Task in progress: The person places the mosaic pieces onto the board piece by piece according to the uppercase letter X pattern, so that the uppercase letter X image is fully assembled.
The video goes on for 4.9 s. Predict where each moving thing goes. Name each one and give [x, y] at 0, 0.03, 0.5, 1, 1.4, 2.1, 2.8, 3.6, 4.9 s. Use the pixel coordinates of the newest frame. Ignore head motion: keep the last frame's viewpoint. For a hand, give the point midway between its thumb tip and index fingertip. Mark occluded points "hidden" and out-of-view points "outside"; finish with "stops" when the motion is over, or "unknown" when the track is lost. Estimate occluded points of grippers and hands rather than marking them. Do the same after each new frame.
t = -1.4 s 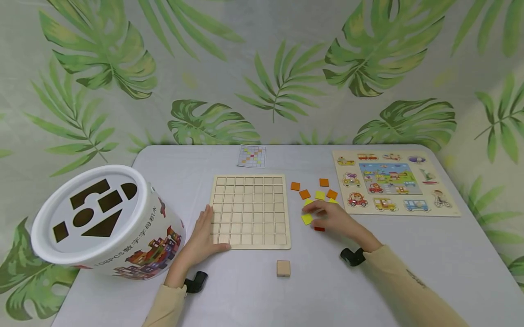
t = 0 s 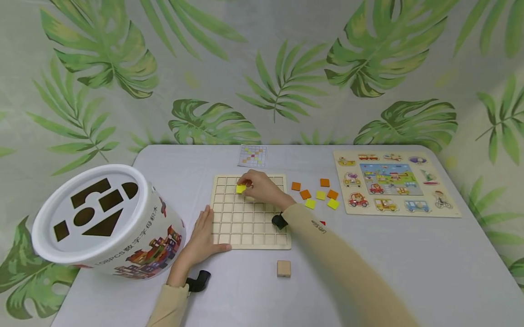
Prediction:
yellow square mosaic tile: [241, 189] [240, 189] [230, 188] stops
orange square mosaic tile: [296, 186] [296, 186] [296, 186] [296, 186] [296, 186] [296, 186] [287, 184] [270, 189] [270, 189]
right hand: [245, 189] [244, 188] [234, 188] [235, 188] [264, 178] [301, 185] [288, 185] [274, 188] [313, 204]

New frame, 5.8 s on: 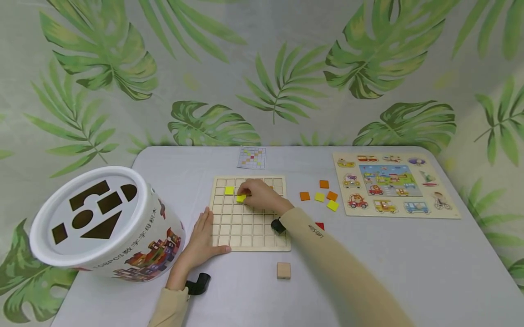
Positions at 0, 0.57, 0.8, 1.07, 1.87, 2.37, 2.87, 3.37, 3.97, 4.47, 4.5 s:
orange square mosaic tile: [305, 196] [305, 196] [305, 196] [305, 196] [303, 195] [284, 194] [260, 197] stops
right hand: [246, 197] [247, 195] [267, 188] [298, 187] [306, 195] [287, 194] [263, 197] [262, 198] [309, 201] [322, 227] [322, 228]

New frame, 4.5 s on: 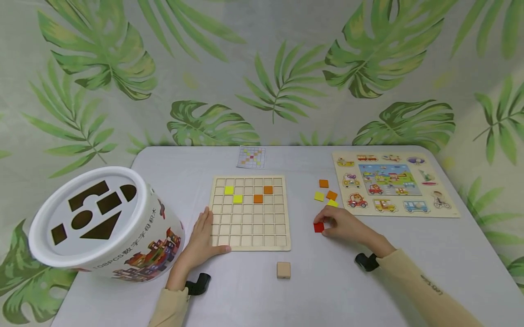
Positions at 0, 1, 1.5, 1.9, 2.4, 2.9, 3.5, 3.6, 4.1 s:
red square mosaic tile: [318, 227] [272, 206] [249, 206] stops
orange square mosaic tile: [323, 183] [323, 183] [323, 183] [323, 183] [323, 183] [324, 184] [319, 183] [314, 184] [267, 199]
right hand: [321, 227] [274, 207] [252, 206] [251, 209] [287, 191] [326, 183] [320, 183] [315, 184] [270, 201]

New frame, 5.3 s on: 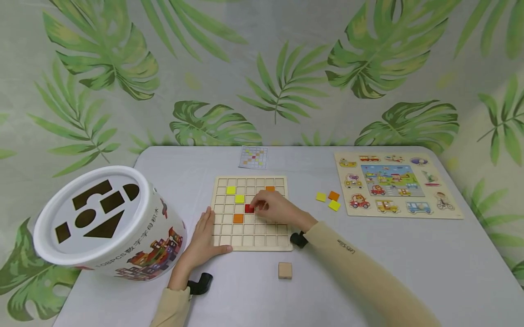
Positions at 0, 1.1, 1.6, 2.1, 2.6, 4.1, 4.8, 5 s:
orange square mosaic tile: [333, 196] [330, 195] [328, 191] [302, 195] [265, 214] [226, 229] stops
right hand: [259, 210] [331, 195] [328, 192] [303, 196] [266, 215] [236, 223] [319, 196] [321, 198]

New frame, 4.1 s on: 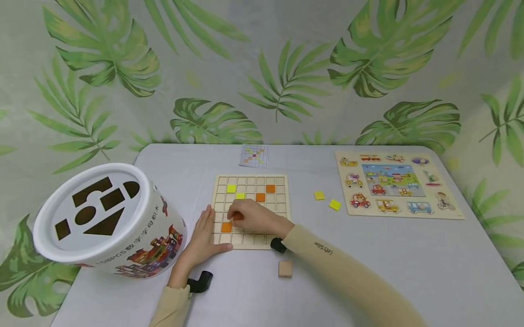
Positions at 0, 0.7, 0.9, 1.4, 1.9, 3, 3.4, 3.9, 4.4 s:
yellow square mosaic tile: [319, 195] [318, 195] [320, 197] [309, 197] [265, 216] [260, 217] stops
right hand: [236, 221] [320, 195] [321, 197] [310, 198] [268, 216] [303, 204] [338, 204] [330, 207] unknown

